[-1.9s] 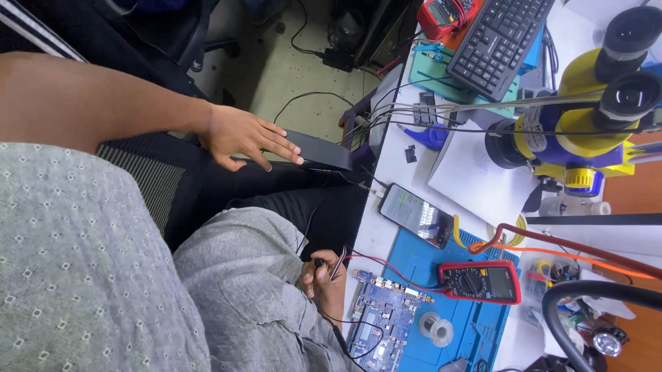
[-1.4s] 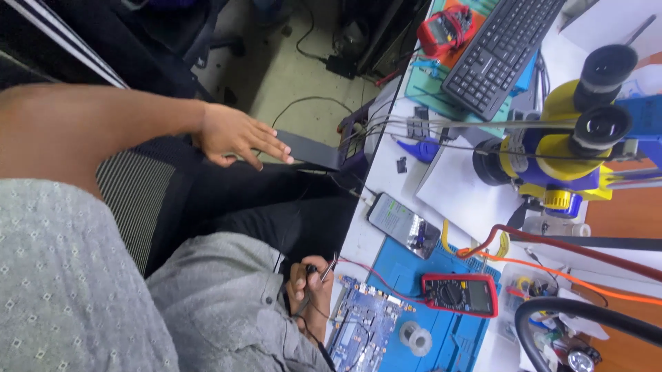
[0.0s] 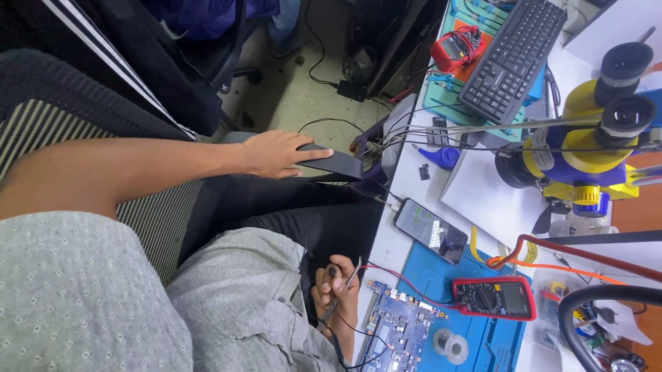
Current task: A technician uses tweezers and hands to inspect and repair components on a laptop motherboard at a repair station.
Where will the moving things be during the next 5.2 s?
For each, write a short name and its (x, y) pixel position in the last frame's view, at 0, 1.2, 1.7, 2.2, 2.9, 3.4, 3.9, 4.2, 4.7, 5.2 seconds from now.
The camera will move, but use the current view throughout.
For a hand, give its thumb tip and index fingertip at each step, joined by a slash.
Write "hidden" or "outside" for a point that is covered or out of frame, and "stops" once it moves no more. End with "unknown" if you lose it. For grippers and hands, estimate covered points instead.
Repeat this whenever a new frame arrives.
metal tweezers: (354, 274) (373, 281) (373, 282) (365, 280) (363, 280) (362, 279) (356, 277) stops
black wired earbud: (333, 271) (348, 280) (350, 283) (340, 281) (338, 282) (338, 280) stops
right hand: (336, 278)/(332, 260) (353, 285)/(342, 273) (353, 290)/(345, 276) (344, 288)/(335, 274) (341, 287)/(332, 276) (341, 283)/(330, 275) (335, 282)/(323, 274) stops

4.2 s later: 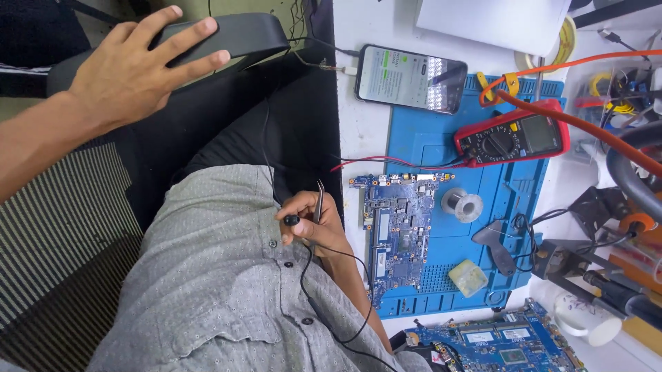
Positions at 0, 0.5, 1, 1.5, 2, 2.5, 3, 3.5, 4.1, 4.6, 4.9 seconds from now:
left hand: (169, 68)/(225, 57) (168, 67)/(223, 59) (161, 70)/(223, 56) (167, 75)/(222, 55) (174, 78)/(221, 54) (190, 79)/(211, 32) (188, 81)/(210, 33) (200, 105)/(226, 61) stops

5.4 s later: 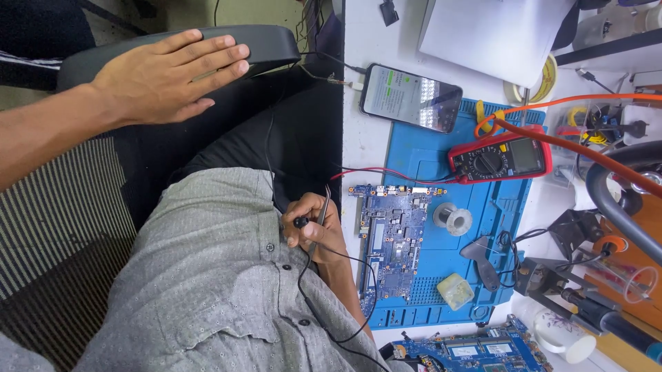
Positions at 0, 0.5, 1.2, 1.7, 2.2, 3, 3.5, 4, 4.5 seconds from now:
metal tweezers: (324, 208) (323, 207) (322, 207) (321, 203) (322, 204) (344, 200) stops
black wired earbud: (300, 221) (300, 220) (297, 217) (296, 211) (296, 212) (324, 199) (314, 201) (312, 203) (316, 196)
right hand: (302, 226)/(291, 218) (303, 224)/(292, 217) (300, 221)/(285, 216) (300, 215)/(285, 209) (300, 216)/(285, 209) (322, 207)/(318, 190) (314, 208)/(307, 194) stops

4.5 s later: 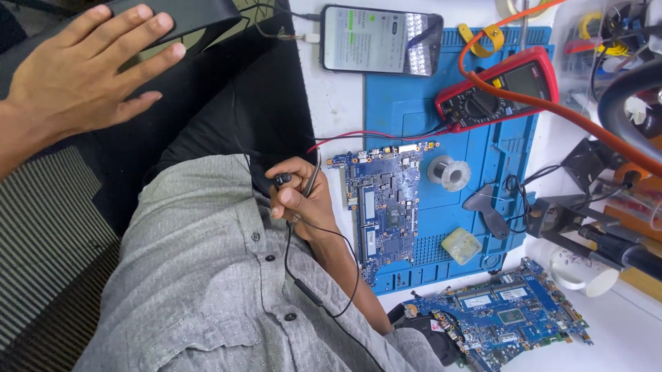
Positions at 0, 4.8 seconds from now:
metal tweezers: (312, 178) (343, 175)
left hand: (157, 96)/(181, 48) (342, 80)/outside
right hand: (281, 192)/(270, 176) (317, 187)/(319, 194)

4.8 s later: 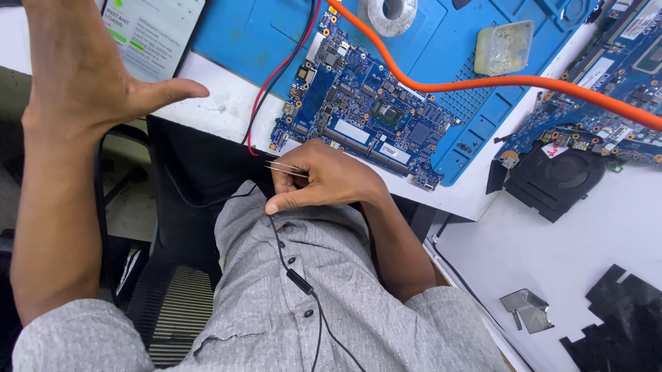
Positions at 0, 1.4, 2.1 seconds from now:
metal tweezers: (288, 169) (291, 184) hidden
black smartphone: (153, 26) (160, 14) (173, 21)
left hand: (204, 84)/outside (188, 79)/outside (221, 67)/(98, 6)
right hand: (271, 212)/(289, 203) (268, 215)/(297, 213) (347, 248)/(267, 241)

